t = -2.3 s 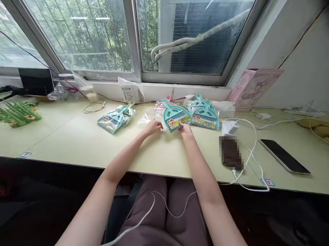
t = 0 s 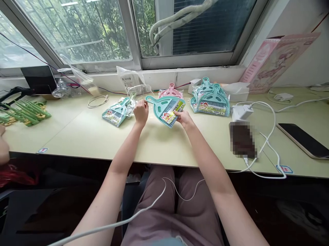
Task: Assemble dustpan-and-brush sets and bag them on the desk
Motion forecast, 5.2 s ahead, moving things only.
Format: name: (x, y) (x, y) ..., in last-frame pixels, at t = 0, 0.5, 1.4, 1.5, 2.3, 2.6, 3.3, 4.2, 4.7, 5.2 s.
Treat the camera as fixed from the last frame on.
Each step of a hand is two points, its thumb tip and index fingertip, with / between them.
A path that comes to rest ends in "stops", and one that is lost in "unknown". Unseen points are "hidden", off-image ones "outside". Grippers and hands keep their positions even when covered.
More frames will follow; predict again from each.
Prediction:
teal dustpan and brush set: (168, 109) (170, 109) (172, 106) (171, 107) (159, 116) (157, 117) (157, 117) (176, 99) (185, 93) (184, 96)
clear plastic bag: (139, 96) (149, 95) (148, 94) (146, 97) (141, 120) (140, 124) (137, 121) (163, 82) (172, 79) (171, 79)
left hand: (146, 104)/(147, 104) (155, 105)/(155, 106) (159, 106)/(161, 107) (159, 106)/(161, 107) (154, 102)/(156, 105) (144, 95)/(147, 102) (149, 105)/(149, 108) (161, 90)/(162, 90) (175, 100)/(171, 94) (182, 109)/(170, 97)
right hand: (173, 112)/(174, 110) (174, 111)/(177, 109) (176, 109)/(180, 108) (174, 110)/(177, 108) (162, 116)/(164, 113) (161, 117)/(163, 114) (163, 117)/(165, 114) (181, 103)/(183, 103) (187, 101)/(188, 99) (192, 100)/(187, 99)

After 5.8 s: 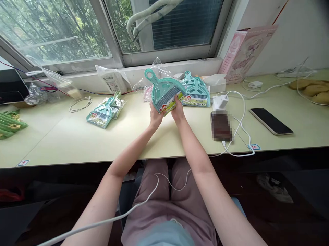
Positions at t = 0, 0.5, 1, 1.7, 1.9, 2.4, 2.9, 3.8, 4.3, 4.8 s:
teal dustpan and brush set: (167, 94) (171, 94) (168, 95) (171, 94) (170, 94) (175, 89) (178, 93) (180, 89) (185, 90) (193, 87)
clear plastic bag: (153, 79) (160, 76) (167, 83) (170, 81) (170, 83) (174, 81) (175, 81) (180, 80) (188, 81) (195, 75)
left hand: (168, 111)/(154, 98) (167, 110)/(150, 99) (175, 91)/(180, 80) (178, 91)/(181, 92) (179, 93)/(182, 95) (183, 98)/(189, 96) (171, 99)/(169, 98) (184, 99)/(182, 95) (190, 101)/(192, 99) (190, 97)/(187, 100)
right hand: (176, 94)/(173, 93) (178, 94)/(178, 95) (175, 95)/(176, 94) (176, 95)/(178, 97) (176, 96)/(178, 97) (182, 97)/(183, 97) (187, 96)/(186, 94) (188, 97)/(186, 95) (188, 100)/(188, 100) (199, 96)/(193, 95)

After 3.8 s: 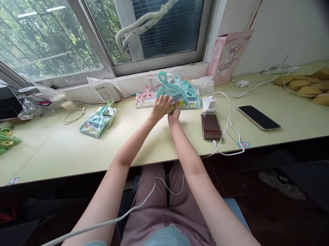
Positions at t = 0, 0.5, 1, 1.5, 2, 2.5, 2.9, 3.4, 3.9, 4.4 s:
teal dustpan and brush set: (169, 94) (174, 95) (181, 91) (183, 93) (182, 94) (180, 96) (183, 94) (180, 96) (178, 96) (173, 95)
clear plastic bag: (168, 86) (175, 86) (181, 81) (181, 83) (180, 84) (179, 87) (180, 85) (176, 87) (174, 88) (166, 86)
left hand: (173, 104)/(171, 100) (178, 105)/(181, 103) (178, 102)/(177, 104) (173, 104)/(172, 107) (169, 103)/(173, 96) (168, 100)/(170, 103) (178, 106)/(173, 101) (172, 109)/(169, 106) (169, 109)/(168, 105) (166, 106)/(165, 104)
right hand: (177, 101)/(175, 100) (178, 104)/(178, 104) (187, 100)/(182, 99) (189, 101)/(185, 99) (187, 100)/(183, 100) (186, 101)/(183, 100) (190, 102)/(185, 99) (186, 102)/(182, 99) (186, 103)/(179, 100) (180, 101)/(178, 98)

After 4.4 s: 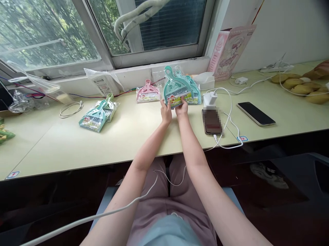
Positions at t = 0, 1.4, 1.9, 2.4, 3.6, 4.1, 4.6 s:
teal dustpan and brush set: (176, 89) (149, 105) (150, 107) (160, 96) hidden (182, 95) (182, 92)
clear plastic bag: (169, 80) (141, 96) (151, 95) (160, 94) (178, 95) (180, 95) (181, 93)
left hand: (168, 101)/(167, 99) (153, 87)/(161, 92) unknown
right hand: (182, 95)/(180, 92) (156, 101)/(156, 98) (156, 102)/(156, 100) (166, 96)/(167, 94) unknown

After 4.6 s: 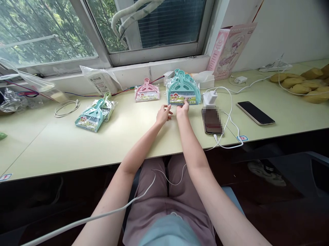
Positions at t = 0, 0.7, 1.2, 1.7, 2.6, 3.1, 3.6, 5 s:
teal dustpan and brush set: (182, 91) (174, 91) (175, 87) (169, 85) (137, 112) (130, 115) (150, 100) (164, 98)
clear plastic bag: (180, 92) (173, 92) (174, 88) (169, 88) (137, 112) (130, 116) (150, 100) (164, 100)
left hand: (171, 105)/(170, 108) (171, 112)/(170, 111) (169, 105)/(171, 110) (171, 109)/(172, 110) unknown
right hand: (186, 97)/(184, 93) (179, 99)/(180, 94) (180, 97)/(180, 91) (177, 93)/(176, 89) (143, 107)/(144, 105) (136, 110)/(137, 108) (158, 100)/(158, 97) (168, 100)/(170, 97)

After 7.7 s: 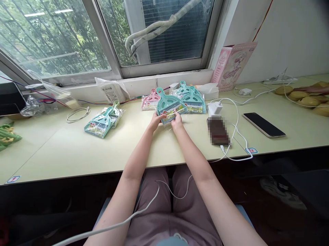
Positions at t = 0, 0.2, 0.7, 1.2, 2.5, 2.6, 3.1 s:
teal dustpan and brush set: (170, 107) (169, 105) (161, 104) (151, 107) (158, 110) stops
clear plastic bag: (170, 109) (169, 107) (161, 106) (151, 108) (158, 110) stops
left hand: (167, 116)/(164, 111) (166, 114)/(163, 109) (158, 112)/(155, 107) (148, 114)/(147, 111) (153, 119)/(154, 115) stops
right hand: (174, 110)/(175, 109) (175, 108)/(175, 106) (178, 108)/(172, 106) (168, 109)/(170, 100) (170, 108)/(169, 108) (170, 108)/(169, 109) (170, 110)/(172, 106)

